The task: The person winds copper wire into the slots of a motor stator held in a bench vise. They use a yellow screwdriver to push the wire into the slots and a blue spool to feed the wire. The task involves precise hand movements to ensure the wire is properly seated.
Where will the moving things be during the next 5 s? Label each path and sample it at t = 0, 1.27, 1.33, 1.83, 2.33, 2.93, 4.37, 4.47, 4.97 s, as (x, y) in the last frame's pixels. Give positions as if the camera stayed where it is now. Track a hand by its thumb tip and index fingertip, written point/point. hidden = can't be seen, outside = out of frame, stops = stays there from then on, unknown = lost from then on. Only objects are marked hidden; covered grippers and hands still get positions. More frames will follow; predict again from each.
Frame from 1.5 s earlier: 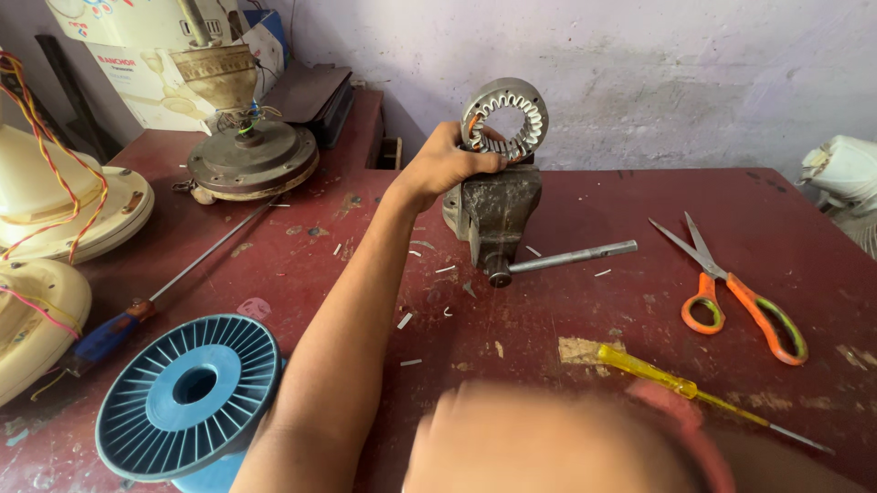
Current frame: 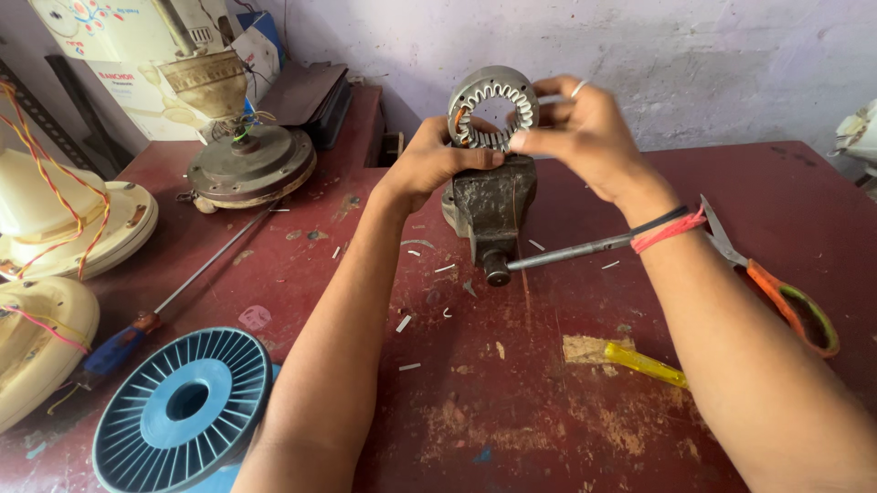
thin copper wire: hidden (509, 156) (509, 156) hidden hidden hidden hidden (534, 228) (526, 215)
left hand: (497, 163)/(494, 137) (500, 156)/(496, 119) (500, 156)/(496, 120) (499, 155)/(498, 125) (504, 152)/(499, 124) (502, 154)/(499, 123) (507, 154)/(502, 123) (508, 155)/(503, 123) (520, 148)/(495, 92)
right hand: (525, 137)/(528, 96) (519, 154)/(512, 148) (521, 156)/(513, 149) (463, 264)/(448, 274) outside (526, 159)/(506, 158) outside (512, 412)/(484, 434) (534, 189)/(514, 183)

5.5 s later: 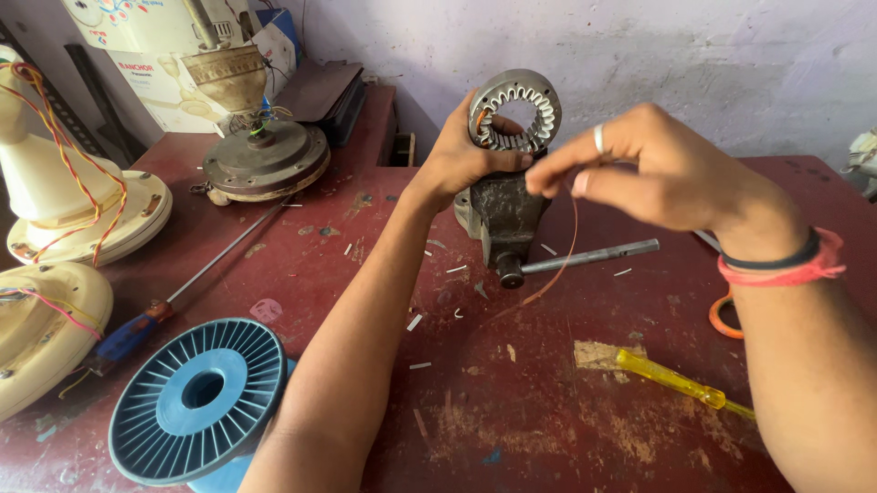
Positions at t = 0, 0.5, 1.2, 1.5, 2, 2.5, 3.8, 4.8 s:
thin copper wire: (571, 244) (526, 217) (553, 201) (555, 208) (542, 220) (555, 224) (551, 222) (555, 229)
left hand: (525, 165)/(509, 101) (509, 139)/(507, 108) (518, 130)/(512, 111) (503, 137)/(508, 121) (516, 161)/(514, 129) (522, 159)/(506, 127) (517, 164)/(515, 139) (513, 164)/(517, 138)
right hand: (579, 185)/(537, 177) (543, 142)/(535, 127) (551, 143)/(551, 121) (547, 140)/(545, 124) (532, 156)/(528, 137) (536, 159)/(538, 153) (544, 160)/(550, 155) (548, 171)/(554, 169)

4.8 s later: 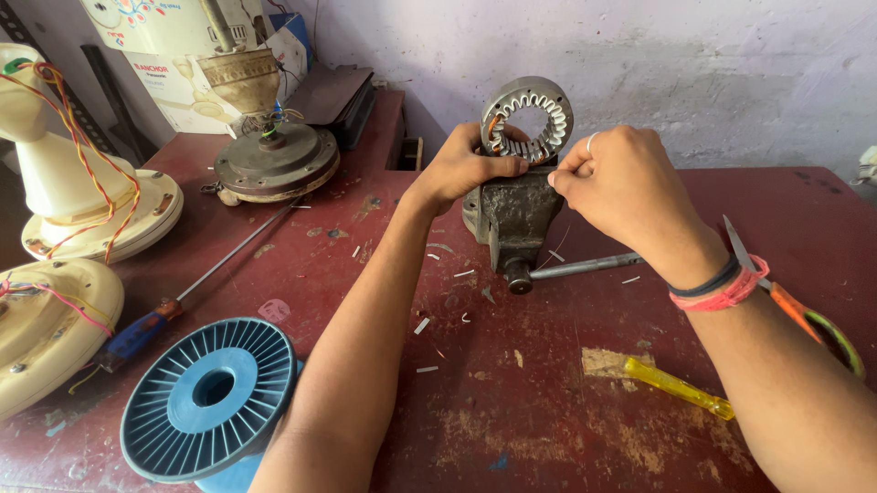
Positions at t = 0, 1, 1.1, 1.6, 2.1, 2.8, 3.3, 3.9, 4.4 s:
blue wire spool: (214, 404) (214, 404) (214, 404) (214, 404) (214, 404) (214, 404) (214, 404) (291, 364) (427, 139)
left hand: (522, 169)/(526, 144) (524, 168)/(527, 145) (522, 168)/(526, 141) (518, 166)/(520, 134) (513, 167)/(510, 137) (486, 170)/(453, 112) (262, 295)/(250, 255) (333, 211)/(307, 254) outside/(313, 22)

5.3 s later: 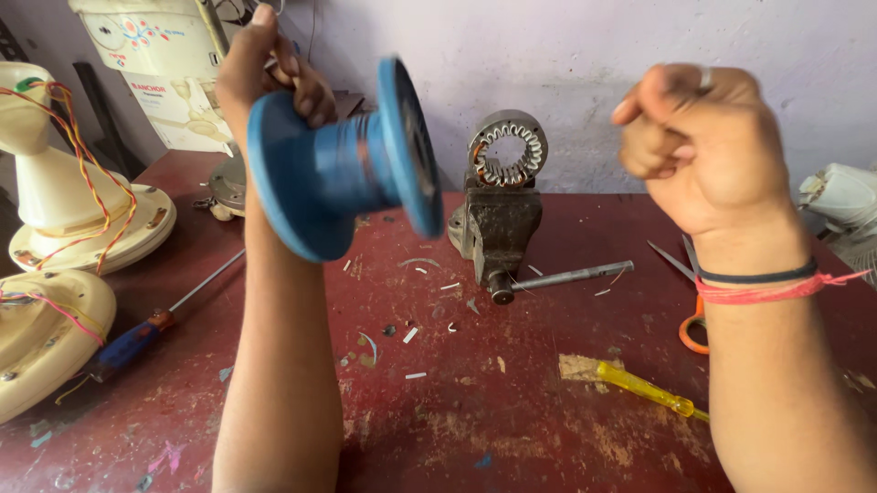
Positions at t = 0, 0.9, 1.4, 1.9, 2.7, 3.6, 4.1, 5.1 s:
blue wire spool: (343, 164) (271, 198) (236, 105) (324, 96) (373, 129) (393, 155) (321, 187) (325, 257)
thin copper wire: (621, 273) (712, 210) hidden hidden hidden hidden (666, 297) hidden
left hand: (252, 12)/(275, 67) (240, 79)/(245, 114) (154, 107)/(174, 113) (197, 47)/(213, 86) (260, 24)/(275, 70) (280, 9)/(294, 71) (296, 56)/(292, 100) (346, 194)/(302, 192)
right hand: (662, 82)/(645, 123) outside outside/(863, 108) (810, 69)/(808, 71) (554, 198)/(529, 222) (508, 243)/(489, 218) (717, 144)/(689, 177) (563, 309)/(570, 313)

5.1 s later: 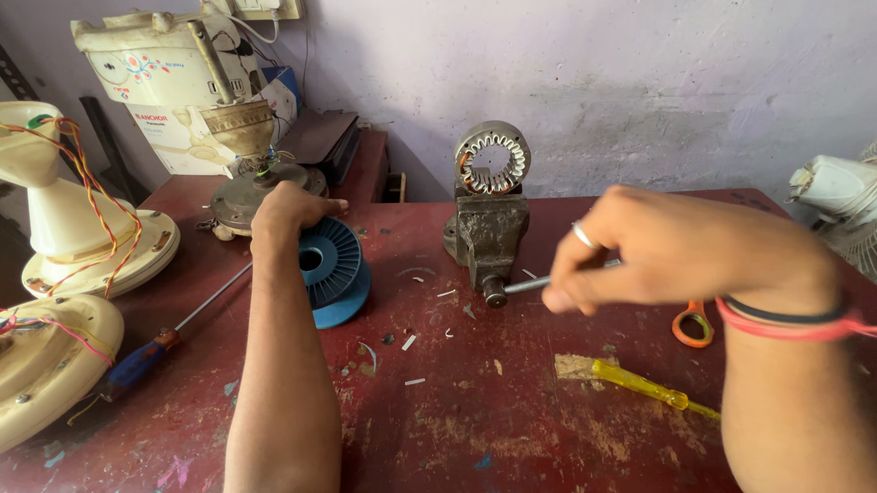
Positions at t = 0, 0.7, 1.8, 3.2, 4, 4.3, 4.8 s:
left hand: (344, 209)/(302, 209) (429, 176)/(409, 126) (498, 190)/(489, 162) (469, 181)/(469, 168) (468, 177)/(468, 166) (461, 157)/(464, 140) (461, 152)/(465, 144)
right hand: (553, 308)/(561, 313) (525, 182)/(535, 142) (511, 187)/(525, 142) (509, 179)/(520, 146) stops

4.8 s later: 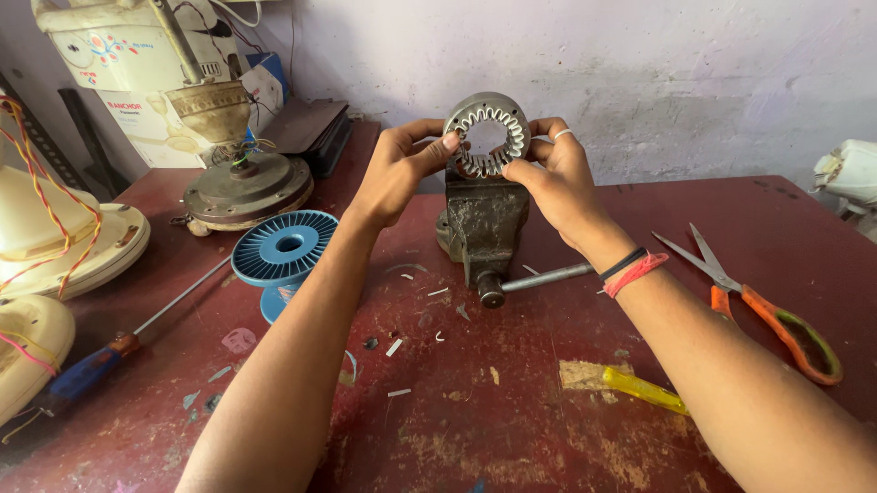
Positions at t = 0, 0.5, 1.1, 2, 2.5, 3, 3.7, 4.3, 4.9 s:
yellow screwdriver: (663, 397) (663, 397) (663, 397) (663, 397) (663, 397) (663, 397) (589, 150) (612, 37) (588, 155)
left hand: (455, 138)/(460, 131) (460, 142)/(463, 131) (449, 158)/(462, 125) (468, 190)/(460, 120) (573, 305)/(578, 263) (610, 413)/(621, 368) (528, 105)/(527, 115) (431, 38)/(426, 43) (443, 136)/(457, 100)
right hand: (508, 165)/(521, 133) (502, 165)/(519, 121) (498, 169)/(515, 124) (636, 143)/(638, 145) (641, 78)/(649, 80) (605, 106)/(610, 107) (565, 169)/(560, 172) (606, 33)/(578, 89) (545, 137)/(533, 138)

